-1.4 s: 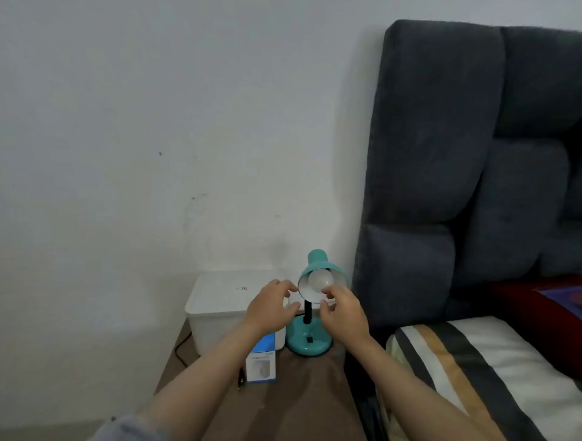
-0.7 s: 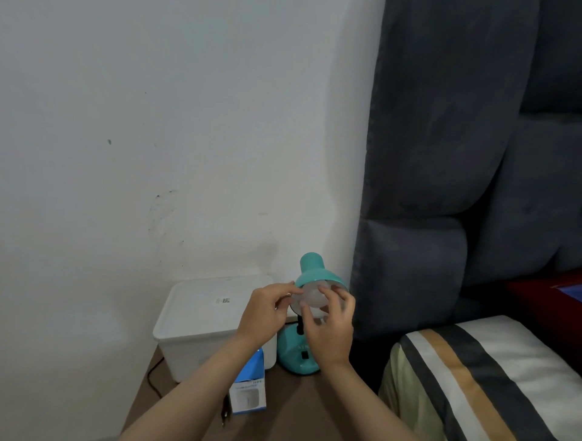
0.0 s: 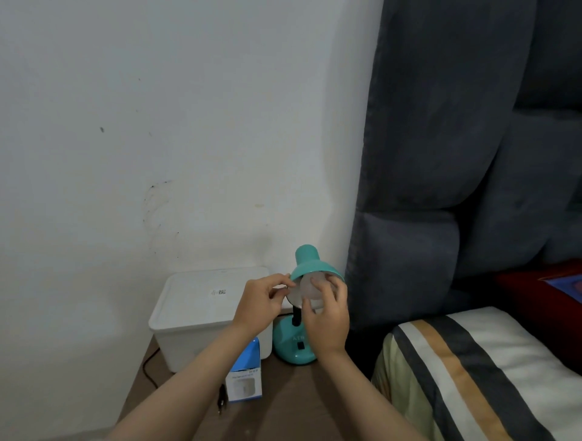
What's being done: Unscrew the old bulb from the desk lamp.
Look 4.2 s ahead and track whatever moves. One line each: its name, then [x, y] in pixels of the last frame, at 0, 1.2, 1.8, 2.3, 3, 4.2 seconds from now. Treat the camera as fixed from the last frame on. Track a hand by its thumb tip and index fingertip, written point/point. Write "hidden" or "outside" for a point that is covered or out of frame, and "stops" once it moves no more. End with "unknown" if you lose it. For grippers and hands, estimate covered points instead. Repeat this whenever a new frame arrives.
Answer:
right hand: [305, 298]/[311, 282] [304, 294]/[325, 278] [303, 292]/[320, 274] [305, 294]/[321, 276] [307, 302]/[314, 281] [305, 294]/[322, 277]

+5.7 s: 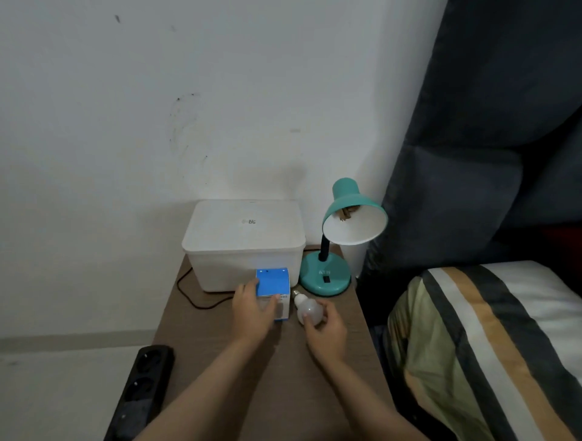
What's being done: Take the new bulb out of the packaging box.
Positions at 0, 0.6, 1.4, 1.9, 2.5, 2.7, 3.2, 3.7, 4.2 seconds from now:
white light bulb: hidden hidden hidden [272, 295] [272, 293] [272, 293] [291, 275] [307, 307] [305, 321]
blue and white bulb carton: [274, 291] [272, 291] [271, 301] [272, 306] stops
left hand: [275, 293]/[258, 279] [278, 293]/[262, 279] [275, 304]/[255, 282] [278, 311]/[261, 272] [276, 313]/[257, 269] [277, 314]/[258, 269] [276, 311]/[257, 268] [277, 308]/[266, 284] [274, 308]/[261, 295]
right hand: [303, 316]/[311, 302] [292, 289]/[290, 277] [285, 292]/[285, 273] [287, 294]/[280, 273] [269, 301]/[274, 279] [270, 304]/[274, 280] [293, 273]/[292, 256] [284, 278]/[292, 264] [279, 297]/[283, 296]

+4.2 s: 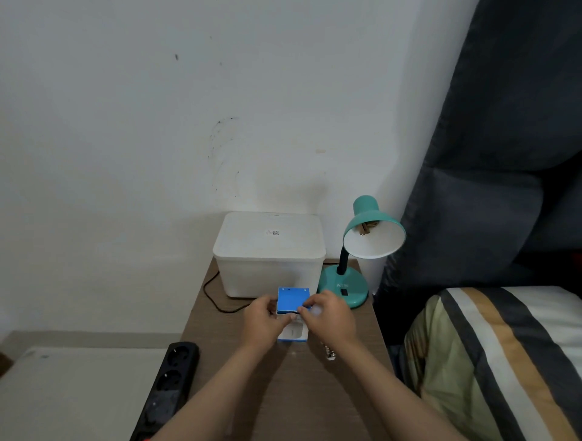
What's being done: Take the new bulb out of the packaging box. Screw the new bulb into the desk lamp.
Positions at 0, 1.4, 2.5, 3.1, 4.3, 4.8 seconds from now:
white light bulb: [324, 329] [391, 260] [375, 237] stops
left hand: [295, 315]/[282, 302] [346, 245]/[348, 230] [343, 237]/[354, 232] [343, 238]/[354, 235] stops
right hand: [299, 304]/[303, 303] [376, 265]/[398, 249] [363, 244]/[384, 232] [360, 247]/[381, 232] [363, 240]/[384, 236] [364, 242]/[386, 240]

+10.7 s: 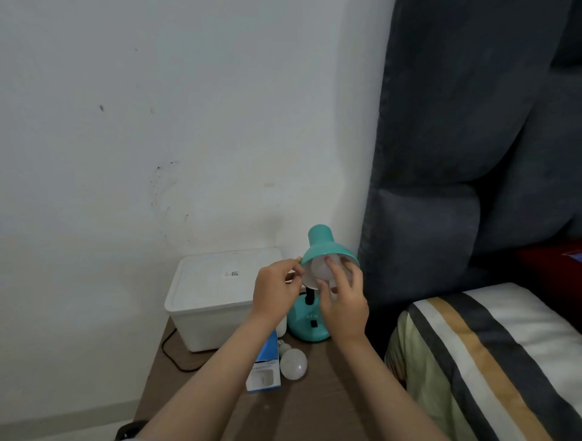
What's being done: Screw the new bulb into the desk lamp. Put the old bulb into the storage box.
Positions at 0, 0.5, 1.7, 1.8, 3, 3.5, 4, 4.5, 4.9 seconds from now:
white light bulb: [293, 363] [293, 363] [293, 363] [293, 363] [293, 363] [293, 363] [295, 362] [250, 276] [249, 271]
white storage box lid: [224, 278] [224, 278] [234, 271] [232, 264] outside outside stops
left hand: [299, 275]/[305, 274] [300, 284]/[301, 272] [210, 302]/[177, 275] [207, 297]/[172, 268] outside [222, 387]/[188, 351] [214, 307]/[169, 295] [213, 299]/[168, 295] [212, 297]/[165, 295]
right hand: [319, 283]/[326, 260] [321, 285]/[330, 271] [240, 299]/[271, 262] [236, 294]/[270, 254] outside [283, 403]/[289, 366] [288, 375]/[292, 347] [245, 288]/[251, 266] [245, 275]/[256, 260]

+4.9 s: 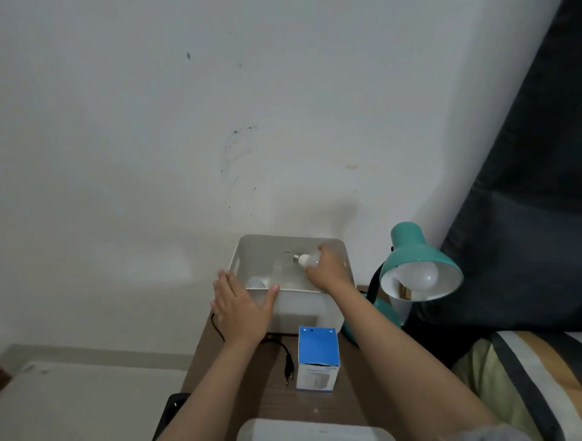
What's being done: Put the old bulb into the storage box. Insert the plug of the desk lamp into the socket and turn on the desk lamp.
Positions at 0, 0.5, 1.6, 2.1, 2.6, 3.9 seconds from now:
white storage box lid: [315, 432] [315, 432] [296, 358] [280, 262] [291, 261] [292, 264]
left hand: [274, 283]/[226, 270] [272, 340]/[234, 313] outside/[221, 413] [256, 294]/[226, 265] [269, 274]/[245, 257] outside/[183, 398]
right hand: [307, 264]/[319, 248] [345, 408]/[344, 383] outside/[372, 410] [311, 294]/[330, 274] [315, 273]/[332, 269] [266, 391]/[271, 362]

